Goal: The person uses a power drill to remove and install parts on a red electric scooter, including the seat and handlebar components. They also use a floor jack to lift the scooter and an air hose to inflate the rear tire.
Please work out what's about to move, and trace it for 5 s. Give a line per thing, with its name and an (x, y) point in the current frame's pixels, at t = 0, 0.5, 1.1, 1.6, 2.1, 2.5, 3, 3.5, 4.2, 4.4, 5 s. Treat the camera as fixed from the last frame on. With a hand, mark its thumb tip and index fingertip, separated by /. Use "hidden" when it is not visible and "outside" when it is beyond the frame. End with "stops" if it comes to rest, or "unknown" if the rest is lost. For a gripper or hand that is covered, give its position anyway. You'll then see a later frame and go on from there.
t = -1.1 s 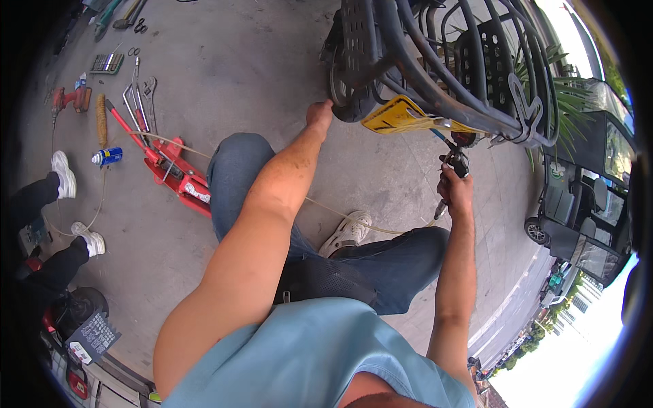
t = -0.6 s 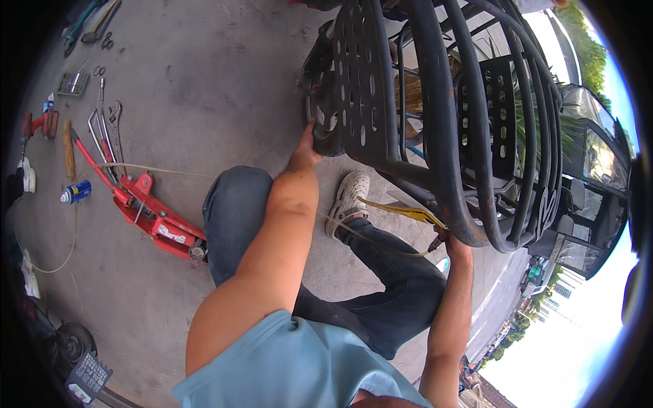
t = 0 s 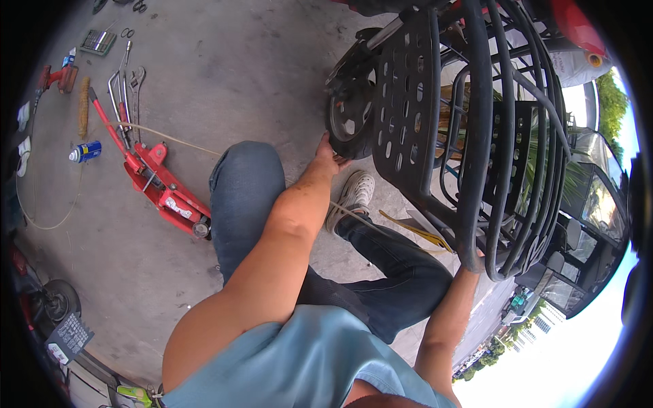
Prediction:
digital tire inflator gun with blue hose: (444, 266) (449, 283) (425, 249) (426, 251) (405, 246) (401, 243) (395, 245) (386, 218) (344, 219) (340, 219) (334, 210)
left hand: (329, 131)/(342, 140) (340, 121)/(347, 124) (340, 105)/(335, 108) (339, 103)/(328, 97) (338, 105)/(333, 100) (338, 104)/(331, 98) (335, 104)/(336, 101) (321, 78)/(316, 90) (338, 116)/(326, 120) (337, 119)/(330, 111) (337, 115)/(338, 103)
right hand: (469, 213)/(466, 213) (447, 289)/(451, 278) (432, 259)/(439, 239) (429, 256)/(436, 240) (410, 254)/(410, 232) (406, 251)/(406, 229) (405, 250)/(405, 229) (392, 225)/(394, 203) (362, 226)/(359, 202) (357, 226)/(355, 202) (340, 216)/(342, 198)

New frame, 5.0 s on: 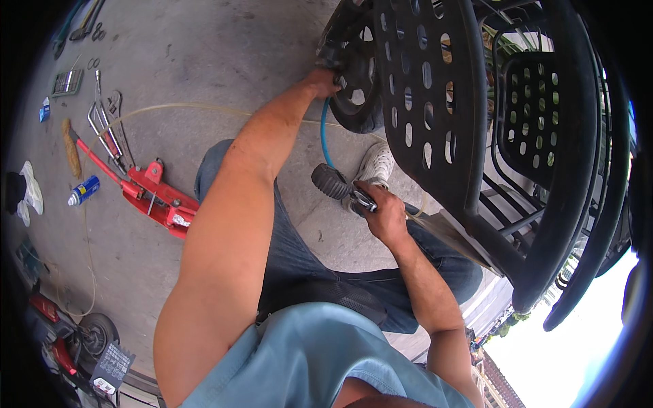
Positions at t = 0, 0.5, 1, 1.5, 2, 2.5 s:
digital tire inflator gun with blue hose: (353, 194) (395, 152) (391, 152) (391, 155) (390, 154) (380, 152)
right hand: (359, 203)/(360, 183) (390, 165)/(378, 163) (386, 167)/(371, 165) (387, 170)/(372, 168) (385, 169)/(375, 176) (371, 160)/(388, 143)

